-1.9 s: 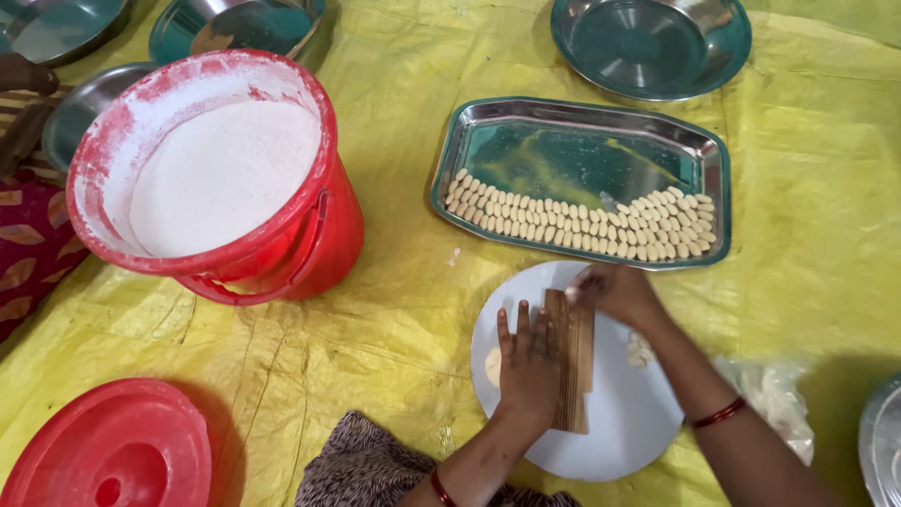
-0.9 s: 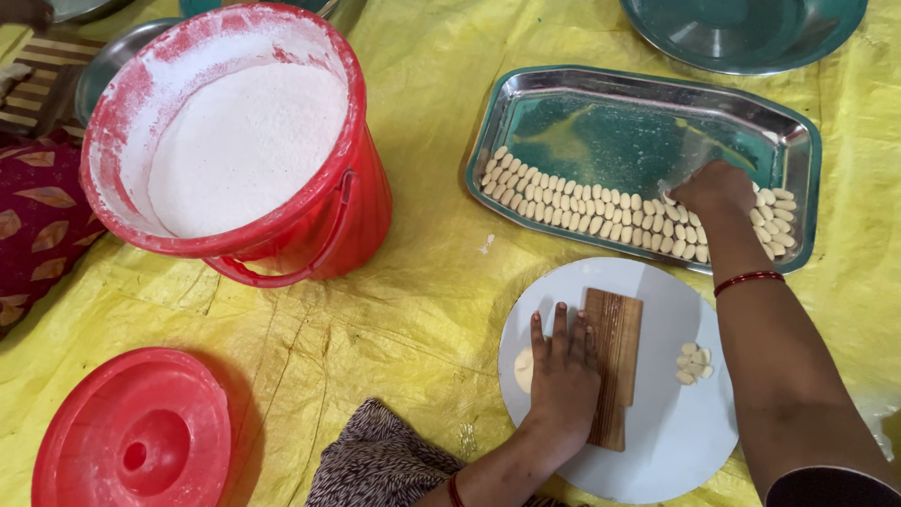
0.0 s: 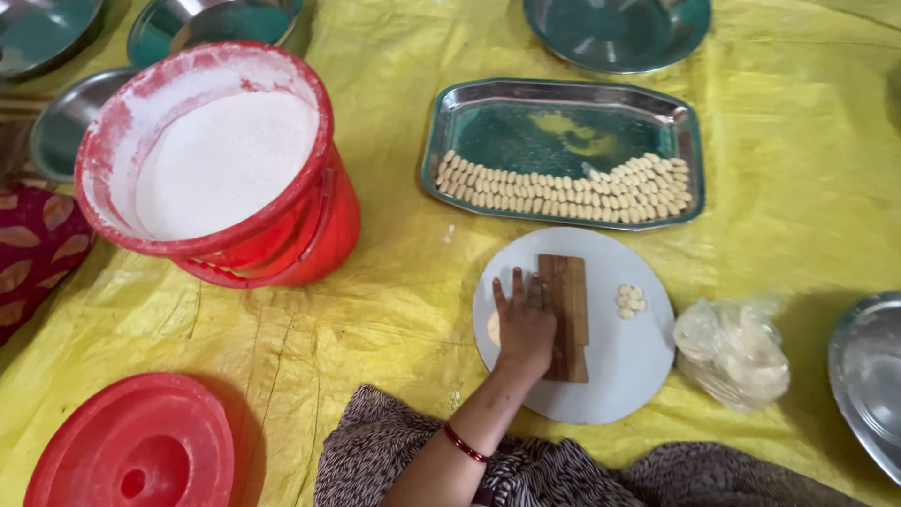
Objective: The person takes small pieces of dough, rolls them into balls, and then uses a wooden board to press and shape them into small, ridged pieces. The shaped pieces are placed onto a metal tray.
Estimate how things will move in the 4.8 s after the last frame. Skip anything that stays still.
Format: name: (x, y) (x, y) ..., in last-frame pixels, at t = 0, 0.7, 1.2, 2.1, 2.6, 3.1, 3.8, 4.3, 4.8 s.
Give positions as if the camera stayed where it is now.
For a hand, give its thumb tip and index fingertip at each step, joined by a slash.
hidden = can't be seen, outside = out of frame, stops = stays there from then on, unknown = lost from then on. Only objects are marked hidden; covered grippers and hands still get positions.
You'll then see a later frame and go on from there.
small oval dough piece: hidden hidden hidden hidden hidden hidden (530, 329) (568, 289) (567, 290)
left hand: (544, 346)/(539, 284) (570, 304)/(572, 282) (544, 282)/(554, 273) (538, 298)/(588, 276) (487, 324)/(528, 258) (518, 276)/(560, 309) (482, 261)/(531, 244) (543, 323)/(546, 286) (553, 335)/(554, 296)
right hand: (764, 87)/(778, 70) (628, 293)/(635, 276) (633, 294)/(645, 284) (520, 332)/(525, 257) (496, 374)/(507, 288) (506, 380)/(503, 290) (530, 343)/(535, 322) (566, 296)/(576, 286) (564, 293)/(574, 265)

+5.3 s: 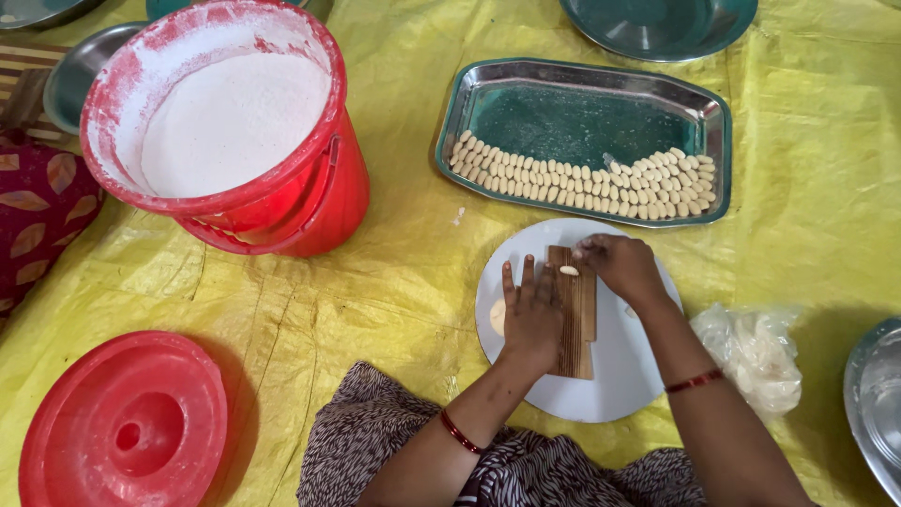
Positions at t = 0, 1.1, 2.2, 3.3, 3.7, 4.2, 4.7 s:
small oval dough piece: (569, 270) (612, 176) hidden hidden hidden hidden hidden
small oval dough piece: hidden hidden hidden hidden hidden (557, 330) (556, 306)
left hand: (541, 341)/(549, 288) (545, 357)/(550, 304) (599, 289)/(595, 263) (529, 283)/(562, 250) (523, 262)/(602, 268) (525, 261)/(594, 261) (491, 237)/(541, 219)
right hand: (573, 251)/(579, 245) (611, 174)/(626, 173) (669, 293)/(685, 290) (517, 336)/(553, 255) (520, 349)/(528, 266) (617, 289)/(567, 247) (560, 302)/(562, 288)

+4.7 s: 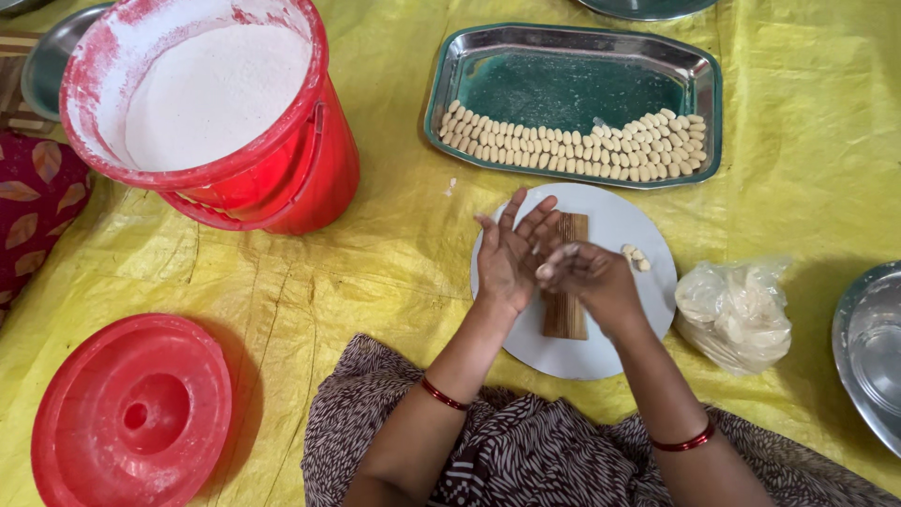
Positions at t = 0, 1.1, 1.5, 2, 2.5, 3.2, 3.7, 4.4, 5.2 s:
small oval dough piece: (543, 272) (568, 239) (567, 230) (591, 131) (587, 131) stops
left hand: (479, 210)/(528, 191) (556, 313)/(548, 247) (556, 318)/(547, 253) (539, 318)/(546, 262) (541, 319)/(545, 268) (543, 317)/(545, 265) (557, 311)/(552, 248) (532, 218)/(571, 220) (508, 237)/(576, 219)
right hand: (550, 272)/(551, 258) (571, 235)/(586, 217) (572, 244)/(575, 232) (585, 131)/(603, 134) (575, 143)/(586, 134) (591, 132)/(600, 127) (659, 262)/(657, 252) (566, 278)/(569, 241) (523, 283)/(517, 222)

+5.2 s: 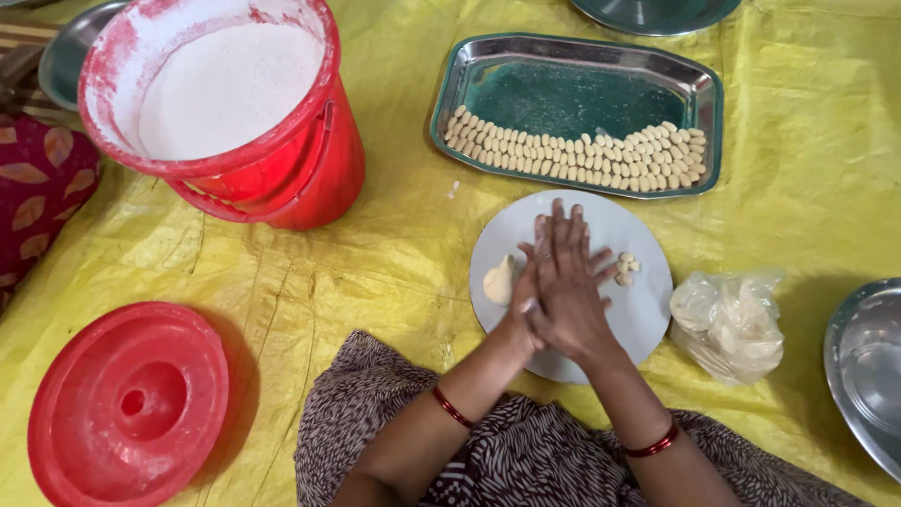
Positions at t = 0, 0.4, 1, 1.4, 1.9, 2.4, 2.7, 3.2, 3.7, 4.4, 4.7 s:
small oval dough piece: hidden hidden (534, 296) (521, 280) (573, 264) (564, 260) (567, 242) (582, 210) (602, 152) stops
left hand: (512, 242)/(579, 226) (507, 249)/(570, 224) (502, 227)/(564, 231) (472, 214)/(531, 195) (558, 309)/(553, 239) (552, 314)/(550, 248) (554, 317)/(549, 249) (555, 323)/(550, 250) (548, 330)/(549, 262) (544, 326)/(551, 261) (552, 334)/(551, 260)
right hand: (524, 287)/(521, 227) (486, 302)/(517, 228) (614, 244)/(555, 216) (520, 286)/(524, 271) (569, 265)/(577, 258) (563, 257)/(583, 230) (566, 234)/(587, 214) (583, 218)/(591, 208) (590, 145)/(622, 141) (596, 149)/(614, 144) (605, 153)/(606, 147)

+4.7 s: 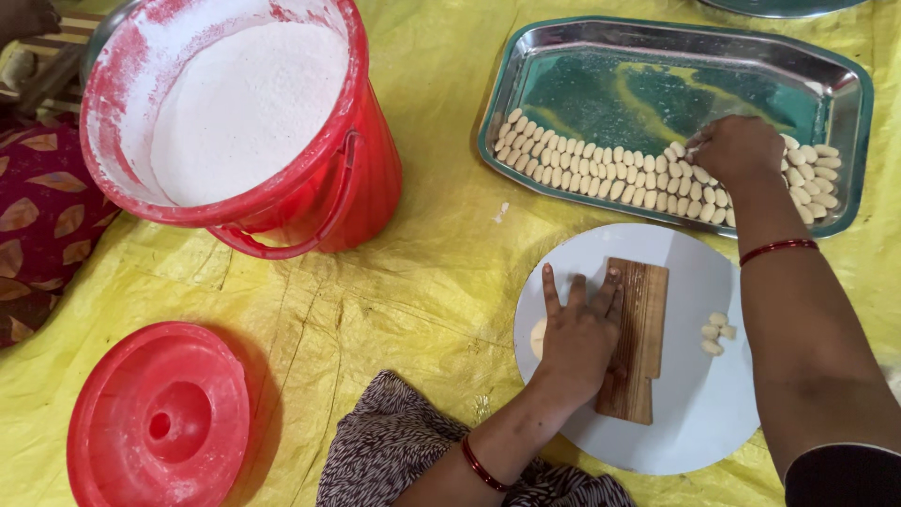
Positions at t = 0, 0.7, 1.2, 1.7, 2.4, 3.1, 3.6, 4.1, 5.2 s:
left hand: (611, 371)/(615, 286) (609, 370)/(615, 286) (612, 375)/(615, 287) (613, 371)/(615, 286) (644, 311)/(652, 277) (557, 254)/(632, 256) (601, 303)/(629, 259) (569, 320)/(606, 263) (540, 278)/(611, 269)
right hand: (689, 154)/(691, 146) (685, 145)/(692, 137) (700, 149)/(700, 135) (719, 136)/(702, 127) (737, 314)/(730, 297) (612, 322)/(624, 295) (587, 316)/(623, 237) (546, 352)/(556, 268) (640, 367)/(585, 267)

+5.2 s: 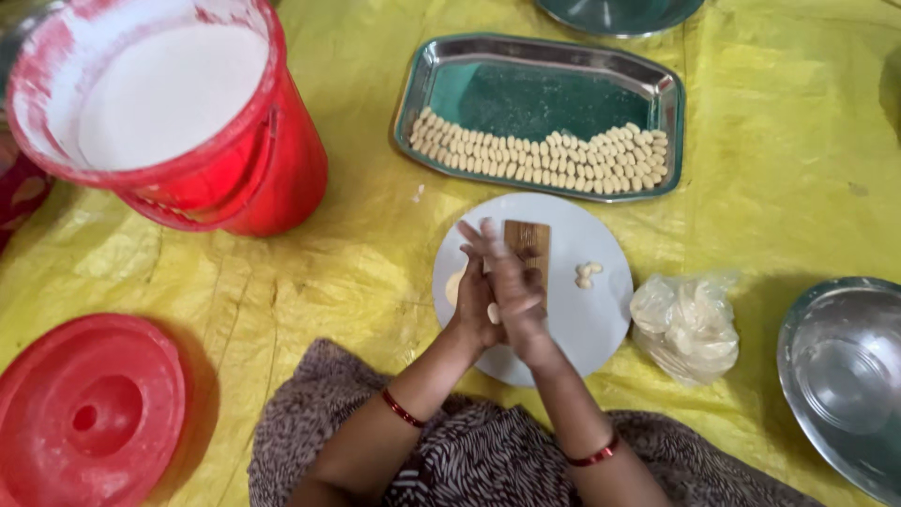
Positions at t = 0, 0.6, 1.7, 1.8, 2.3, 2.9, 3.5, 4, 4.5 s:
small oval dough piece: (494, 313) (470, 290) (527, 262) (527, 260) (527, 241) (555, 145) (540, 146) (542, 134) (542, 134)
left hand: (462, 263)/(520, 249) (428, 214)/(481, 193) (523, 316)/(521, 251) (524, 315)/(521, 250) (526, 323)/(520, 261) (510, 321)/(519, 268) (513, 321)/(521, 271) (533, 319)/(526, 254) (560, 249)/(568, 236)
right hand: (527, 304)/(485, 234) (475, 297)/(479, 282) (531, 265)/(550, 238) (533, 260)/(552, 232) (540, 243)/(550, 226) (563, 143)/(568, 141) (551, 144)/(555, 141) (637, 263)/(628, 248) (619, 267)/(620, 253)

